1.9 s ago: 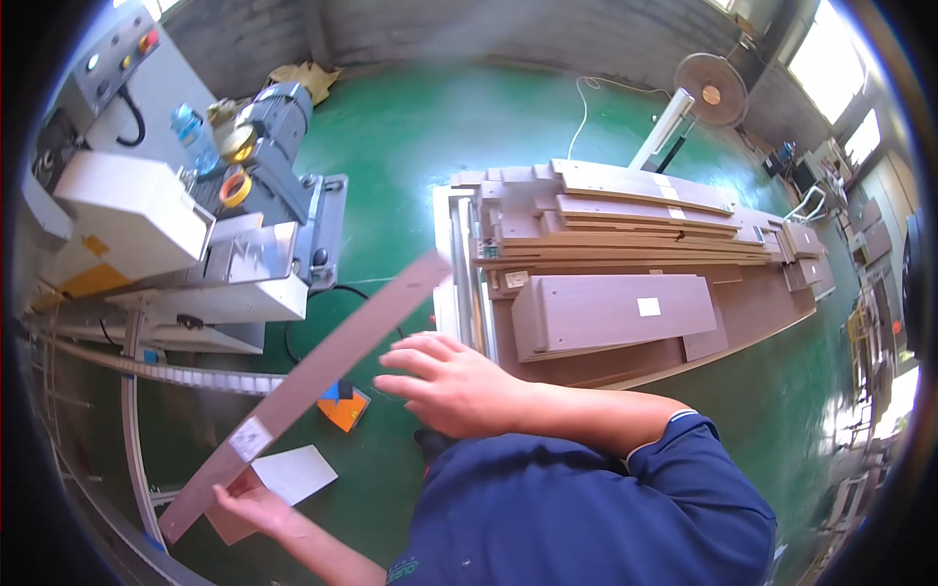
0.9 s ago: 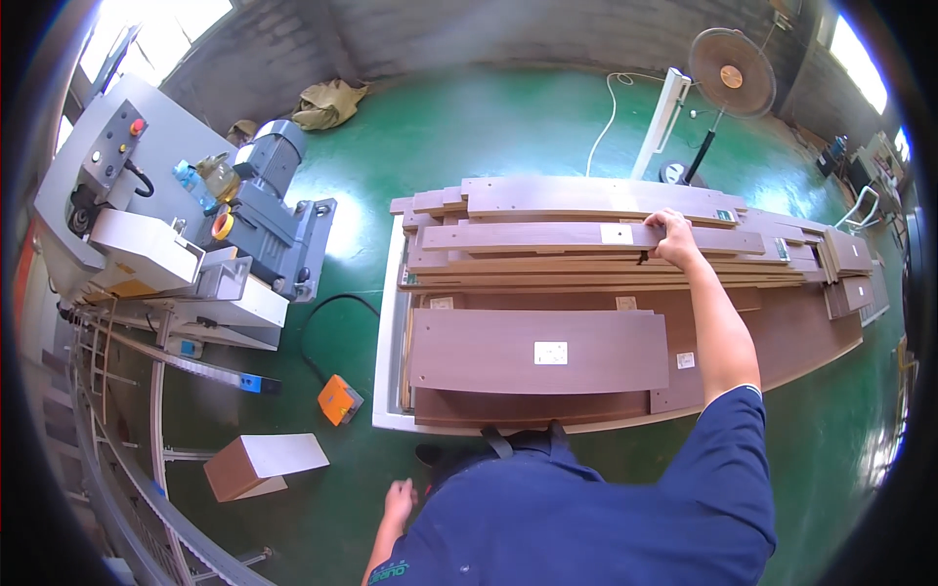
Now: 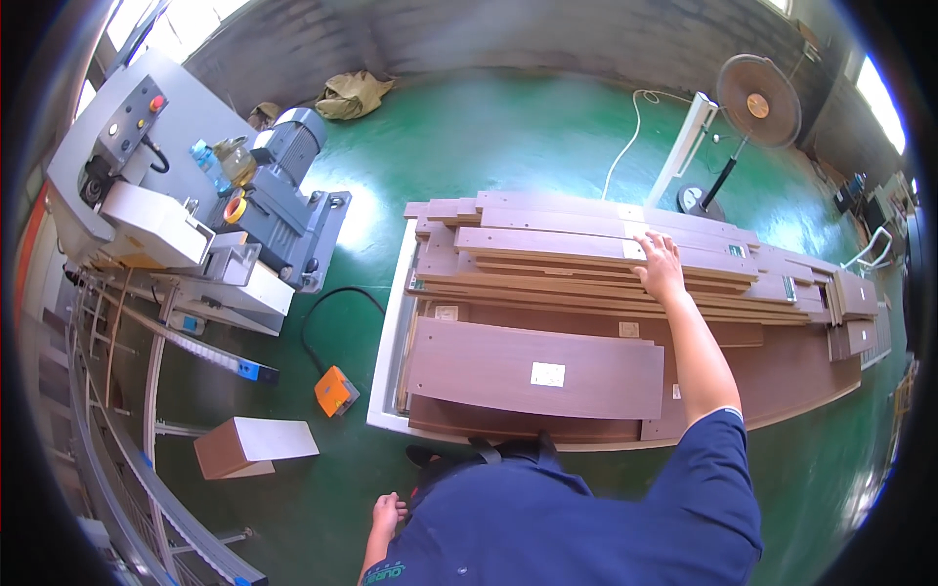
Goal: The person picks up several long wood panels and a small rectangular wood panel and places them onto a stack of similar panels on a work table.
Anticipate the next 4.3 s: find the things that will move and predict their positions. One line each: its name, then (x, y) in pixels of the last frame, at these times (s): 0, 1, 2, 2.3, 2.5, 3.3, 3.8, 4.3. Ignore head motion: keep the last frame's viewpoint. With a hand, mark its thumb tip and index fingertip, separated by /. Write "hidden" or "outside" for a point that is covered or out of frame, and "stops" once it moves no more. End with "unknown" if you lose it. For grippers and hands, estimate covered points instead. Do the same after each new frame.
long narrow wood panel: hidden (99, 395) (99, 395) (99, 395) (99, 395) (142, 390) (217, 364) (408, 350)
left hand: (392, 491)/(397, 496) (376, 483)/(380, 487) (197, 417)/(215, 416) (167, 415)/(188, 416) (157, 414)/(174, 411) (150, 465)/(157, 459) (154, 444)/(162, 432) (271, 358)/(300, 345)
right hand: (639, 270)/(638, 237) (421, 419)/(409, 411) (386, 433)/(385, 425) (419, 444)/(416, 431) (403, 449)/(403, 437) (357, 447)/(359, 438) (240, 407)/(215, 377) (476, 357)/(438, 325)

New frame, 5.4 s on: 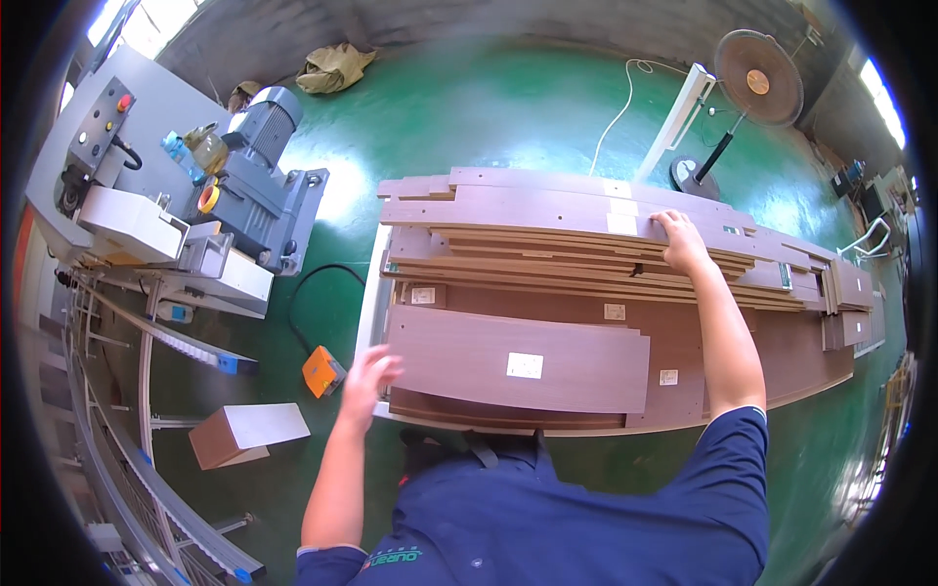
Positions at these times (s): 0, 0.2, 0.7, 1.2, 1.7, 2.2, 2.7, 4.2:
long narrow wood panel: (589, 220) (589, 219) (583, 220) (582, 219) (541, 215) stops
left hand: (383, 358)/(387, 348) (336, 438)/(340, 434) (383, 501)/(387, 502) (379, 487)/(383, 488) (380, 486)/(383, 489) (382, 481)/(386, 484) (338, 472)/(343, 474) (333, 485)/(340, 486)
right hand: (671, 242)/(657, 220) (661, 246)/(652, 221) (677, 232)/(663, 220) (686, 236)/(674, 222) (668, 227)/(655, 207) (481, 314)/(466, 296) (388, 373)/(378, 357) (360, 403)/(356, 396)

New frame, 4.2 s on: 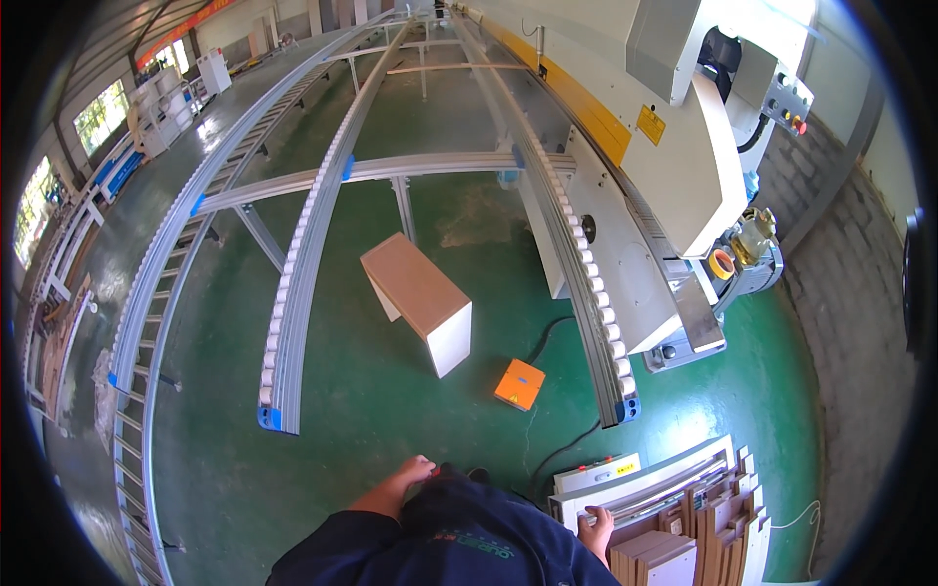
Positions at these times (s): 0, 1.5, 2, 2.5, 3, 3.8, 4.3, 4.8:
long narrow wood panel: (454, 67) (454, 67) (454, 67) (454, 67) (454, 67) (555, 177) (555, 226) (571, 315)
left hand: (433, 464)/(430, 467) (433, 461)/(430, 464) (435, 456)/(432, 459) (439, 446)/(436, 448) (442, 344)/(444, 354) (433, 184)/(443, 186) (400, 205)/(400, 210) (346, 261)/(349, 258)
right hand: (583, 519)/(588, 512) (576, 518)/(579, 512) (573, 521)/(575, 516) (572, 522)/(575, 517) (576, 525)/(579, 520) (567, 577)/(571, 577) (577, 546)/(581, 544) (621, 545)/(627, 533)

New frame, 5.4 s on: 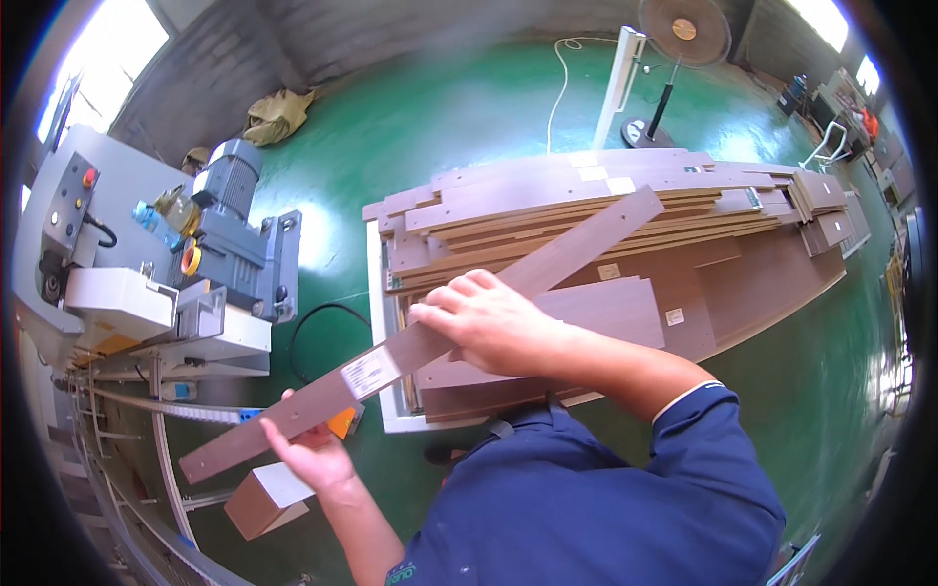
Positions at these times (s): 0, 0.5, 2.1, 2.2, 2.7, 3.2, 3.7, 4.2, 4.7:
long narrow wood panel: (428, 337) (526, 227) (596, 179) (579, 185) (517, 210) stops
left hand: (261, 423)/(278, 396) (408, 262)/(424, 251) (427, 502)/(426, 500) (434, 512)/(432, 509) (439, 493)/(443, 493) (445, 497)/(450, 497) (458, 512)/(464, 514) (451, 507)/(456, 507) (453, 506)/(458, 507)
right hand: (461, 345)/(423, 313) (578, 236)/(553, 215) (555, 185)/(560, 169) unknown

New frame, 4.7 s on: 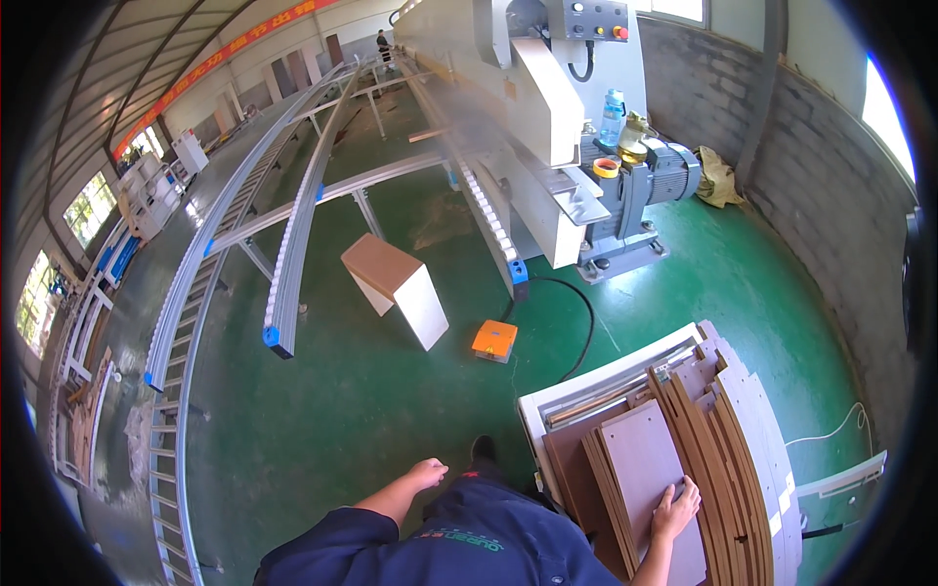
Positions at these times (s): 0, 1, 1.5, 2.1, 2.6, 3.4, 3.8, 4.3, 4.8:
short rectangular wood panel: (432, 133) (432, 133) (432, 133) (432, 133) (503, 174) (728, 354) (735, 455) (787, 448) (783, 443)
left hand: (447, 467)/(444, 471) (432, 400)/(433, 408) (408, 276)/(413, 290) (413, 199)/(417, 217) (404, 201)/(412, 205) (579, 284)/(593, 296) (623, 344)/(629, 358) (546, 360)/(545, 374) (440, 405)/(436, 419)
right hand: (674, 488)/(688, 479) (673, 490)/(687, 480) (672, 495)/(687, 485) (664, 539)/(683, 537) (662, 475)/(684, 472) (652, 410)/(672, 382) (660, 490)/(683, 464) (774, 477)/(793, 454) (776, 474)/(785, 452)

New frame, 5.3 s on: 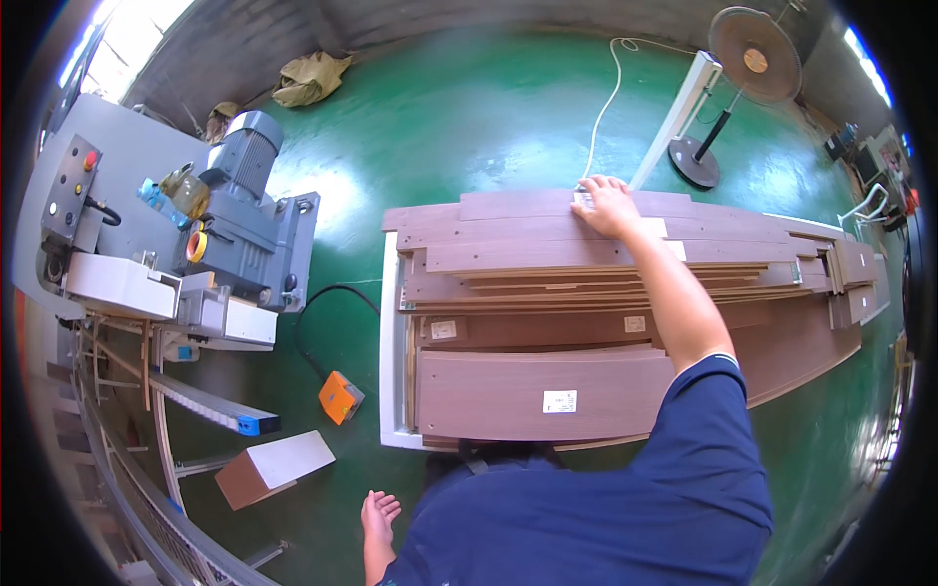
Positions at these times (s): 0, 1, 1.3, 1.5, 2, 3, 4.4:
short rectangular wood panel: (147, 366) (147, 366) (147, 366) (147, 366) (169, 379) (506, 299) (574, 191)
left hand: (369, 492)/(383, 493) (389, 492)/(400, 494) (257, 464)/(273, 457) (193, 444)/(212, 437) (187, 430)/(194, 419) (318, 398)/(340, 394) (390, 507)/(401, 508)
right hand: (576, 206)/(585, 181) (534, 309)/(536, 284) (490, 386)/(488, 361) (510, 412)/(512, 390) (437, 457)/(446, 436) (536, 311)/(517, 275) (605, 206)/(585, 179)

